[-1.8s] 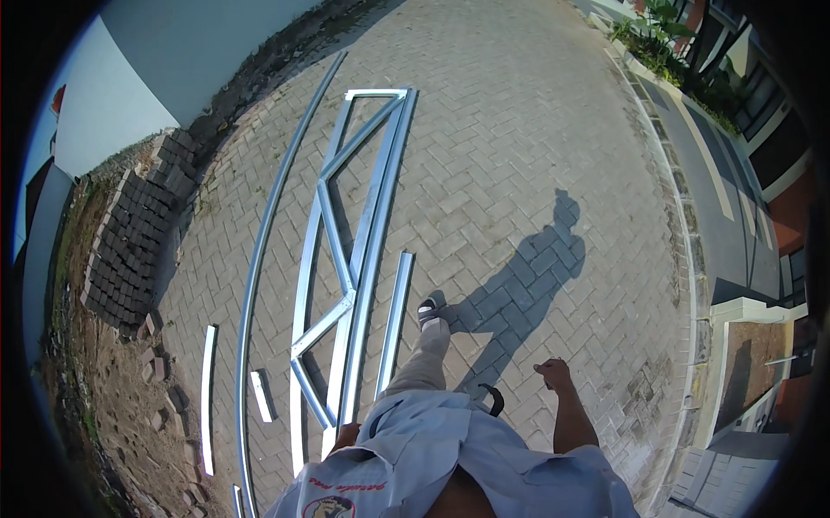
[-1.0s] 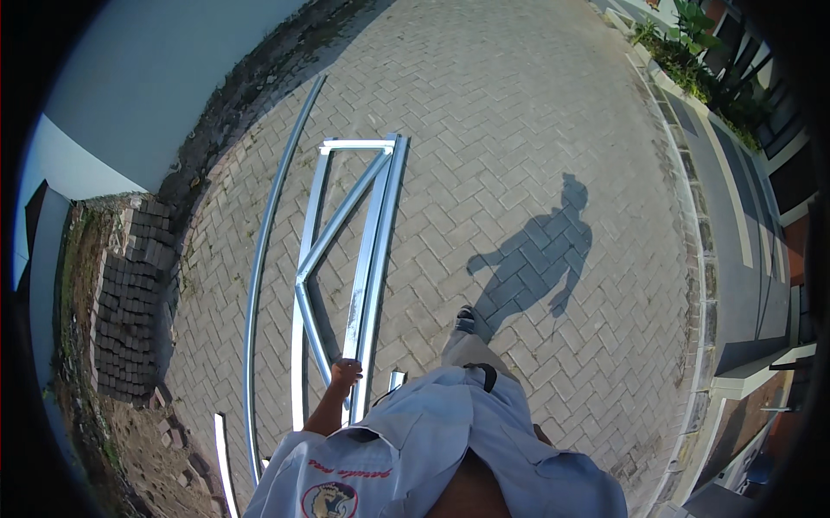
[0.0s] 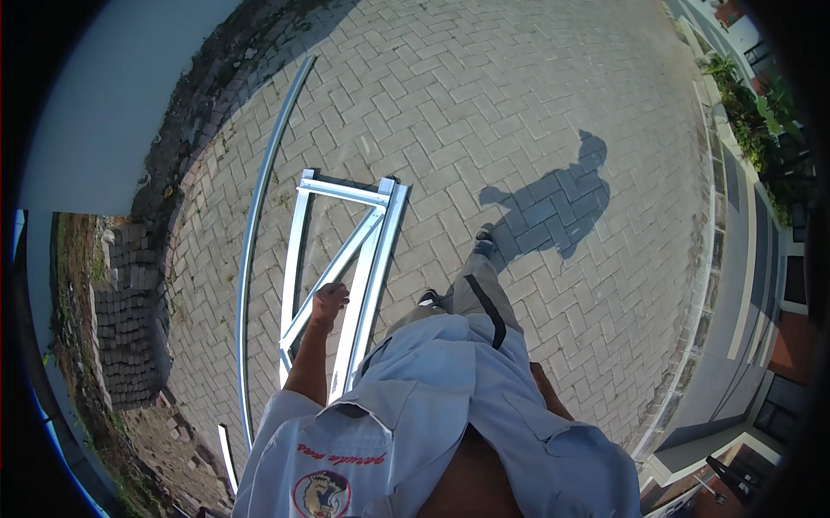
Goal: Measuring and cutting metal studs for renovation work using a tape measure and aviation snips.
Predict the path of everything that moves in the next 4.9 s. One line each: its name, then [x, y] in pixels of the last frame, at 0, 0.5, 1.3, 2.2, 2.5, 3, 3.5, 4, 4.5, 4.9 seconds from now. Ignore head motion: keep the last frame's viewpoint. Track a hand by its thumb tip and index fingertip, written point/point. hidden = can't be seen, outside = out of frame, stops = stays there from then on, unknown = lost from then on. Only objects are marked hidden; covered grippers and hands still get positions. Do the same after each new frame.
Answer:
black and yellow tape measure: [550, 315] [573, 191] hidden [431, 98] [458, 112] [359, 220] [326, 313] [321, 453] [333, 496] outside
left hand: [344, 289]/[345, 287] [390, 293]/[392, 295] [380, 297]/[385, 300] [486, 268]/[488, 272] [466, 293]/[469, 293] [440, 404]/[441, 403] [481, 423]/[484, 419] [485, 441]/[486, 439] outside outside
right hand: [516, 366]/[522, 368] [557, 178]/[563, 184] [502, 155]/[509, 157] [416, 113]/[421, 108] [447, 128]/[448, 121] [357, 242]/[357, 232] [335, 334]/[331, 320] [330, 462]/[326, 455] [366, 481]/[366, 474] outside

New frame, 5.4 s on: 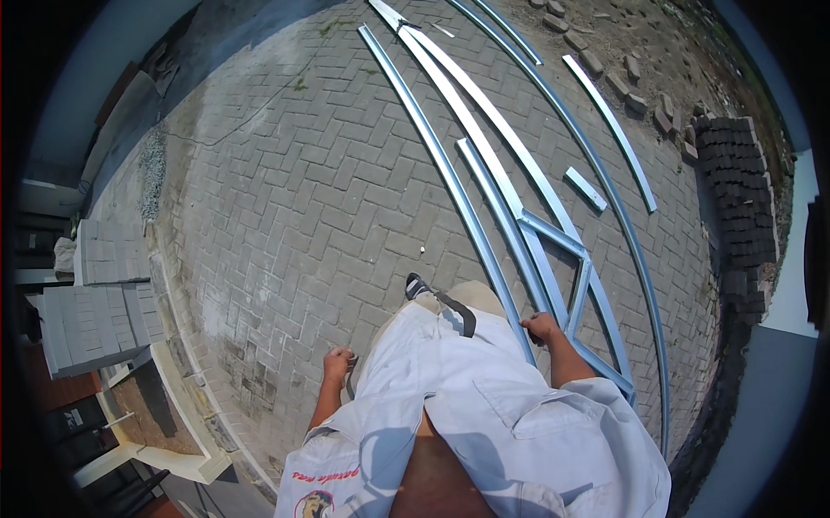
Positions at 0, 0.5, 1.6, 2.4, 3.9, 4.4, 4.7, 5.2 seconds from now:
black and yellow tape measure: [536, 338] [485, 275] hidden [363, 59] [438, 110] [452, 109] [443, 111] [432, 110]
left hand: [350, 351]/[351, 350] [313, 188]/[312, 187] [288, 58]/[288, 61] [333, 32]/[332, 38] [397, 47]/[400, 50] [391, 44]/[392, 46] [395, 48]/[396, 48] [393, 52]/[395, 51]
right hand: [520, 323]/[529, 328] [467, 253]/[474, 265] [344, 78]/[348, 81] [357, 57]/[358, 61] [434, 113]/[439, 113] [464, 162]/[471, 158] [447, 144]/[455, 141] [429, 123]/[438, 120]

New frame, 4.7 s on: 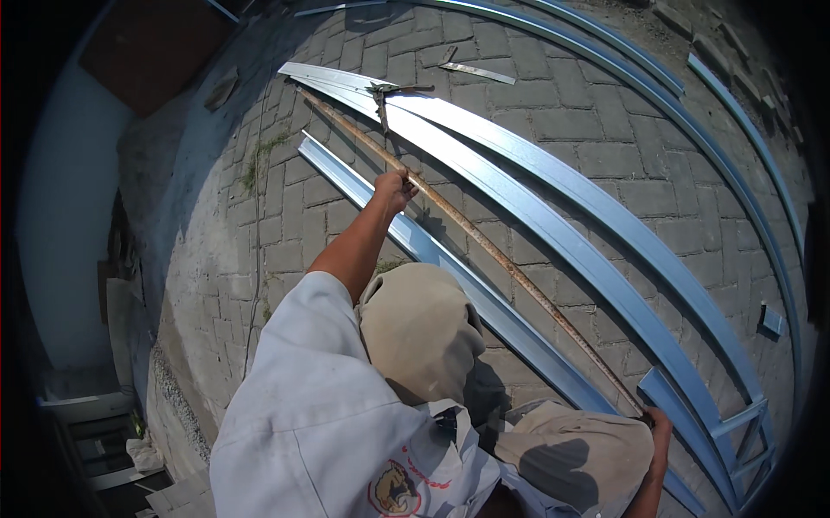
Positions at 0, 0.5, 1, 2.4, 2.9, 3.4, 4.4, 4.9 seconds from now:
black and yellow tape measure: [648, 420] [608, 390] [603, 389] [667, 387] [663, 378] stops
left hand: [404, 171]/[406, 170] [404, 181]/[406, 175] [405, 183]/[408, 176] [415, 183]/[420, 181] [425, 207]/[421, 200] [426, 211]/[422, 203] [423, 219]/[420, 212] [410, 225]/[406, 217]
right hand: [638, 429]/[650, 412] [598, 398]/[611, 378] [592, 395]/[606, 375] [659, 396]/[668, 380] [658, 386]/[667, 371] stops

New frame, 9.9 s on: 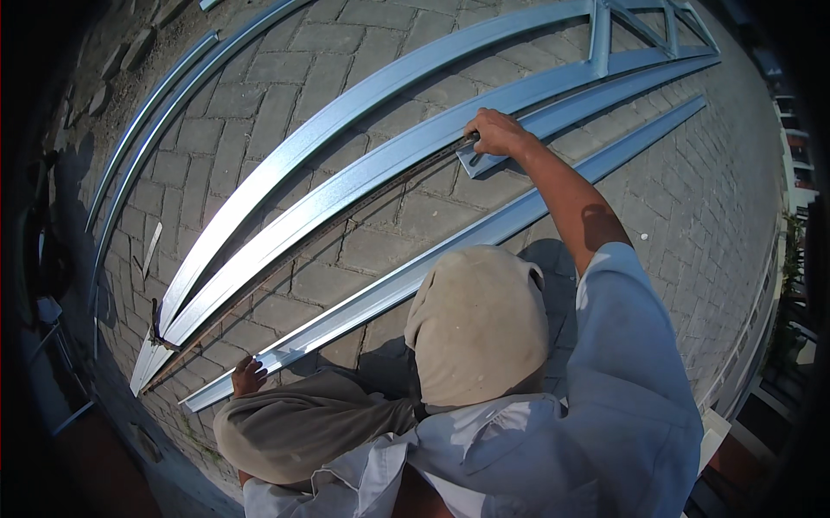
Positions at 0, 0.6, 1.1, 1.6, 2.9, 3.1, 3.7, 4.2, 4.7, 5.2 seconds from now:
black and yellow tape measure: [473, 136] [472, 140] [493, 215] [529, 216] [431, 262] [379, 276] [293, 271] [489, 251] [445, 303] [418, 332]
aviation snips with worn yellow handles: [156, 338] [156, 338] [156, 338] [156, 338] [156, 338] [156, 338] [156, 338] [159, 336] [159, 252] [610, 195]
left hand: [253, 360]/[251, 356] [258, 355]/[256, 351] [232, 342]/[241, 337] [230, 351]/[240, 353] [203, 364]/[211, 354] [201, 337]/[211, 329] [201, 320]/[207, 326] [176, 336]/[180, 340] [160, 307]/[170, 306] [511, 243]/[513, 241]
right hand: [483, 146]/[471, 135] [492, 143]/[478, 129] [522, 199]/[516, 182] [537, 236]/[530, 218] [464, 257]/[439, 232] [420, 263]/[398, 234] [346, 261]/[328, 204] [487, 279]/[500, 243] [463, 280]/[473, 276] [557, 198]/[518, 182]

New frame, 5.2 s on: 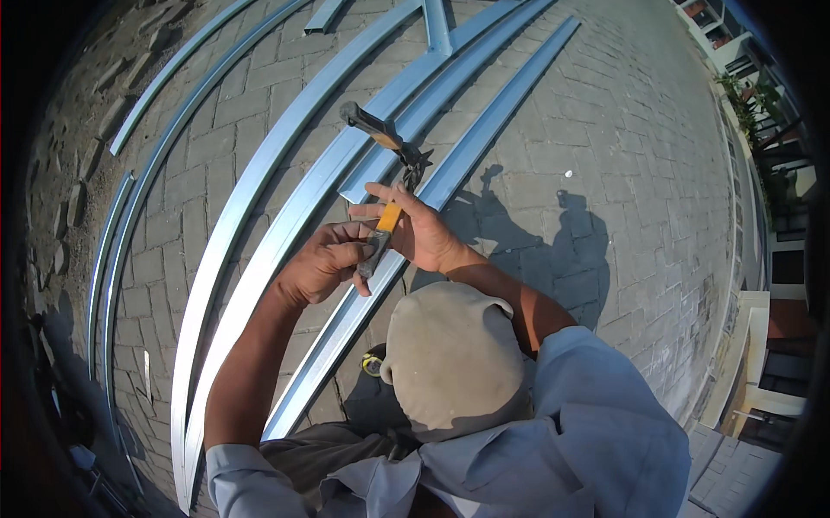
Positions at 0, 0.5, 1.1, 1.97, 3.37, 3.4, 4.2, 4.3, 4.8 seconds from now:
black and yellow tape measure: [373, 364] [373, 364] [385, 320] [367, 273] [280, 397] [282, 399] [310, 370] [289, 399] [367, 328]
aviation snips with worn yellow handles: [406, 158] [505, 251] [540, 256] stops
left hand: [369, 250]/[377, 247] [385, 349]/[370, 327] [391, 345]/[381, 305] [393, 269]/[376, 261] [295, 363]/[302, 381] [295, 366]/[301, 387] [316, 359]/[327, 356] [302, 373]/[308, 385] [335, 332]/[389, 303]
right hand: [403, 188]/[373, 194] [524, 260]/[527, 254] [398, 286]/[400, 289] [375, 252]/[377, 257] [496, 120]/[492, 127] [497, 117]/[494, 123] [467, 136]/[470, 143] [487, 115]/[488, 120] [438, 197]/[435, 191]

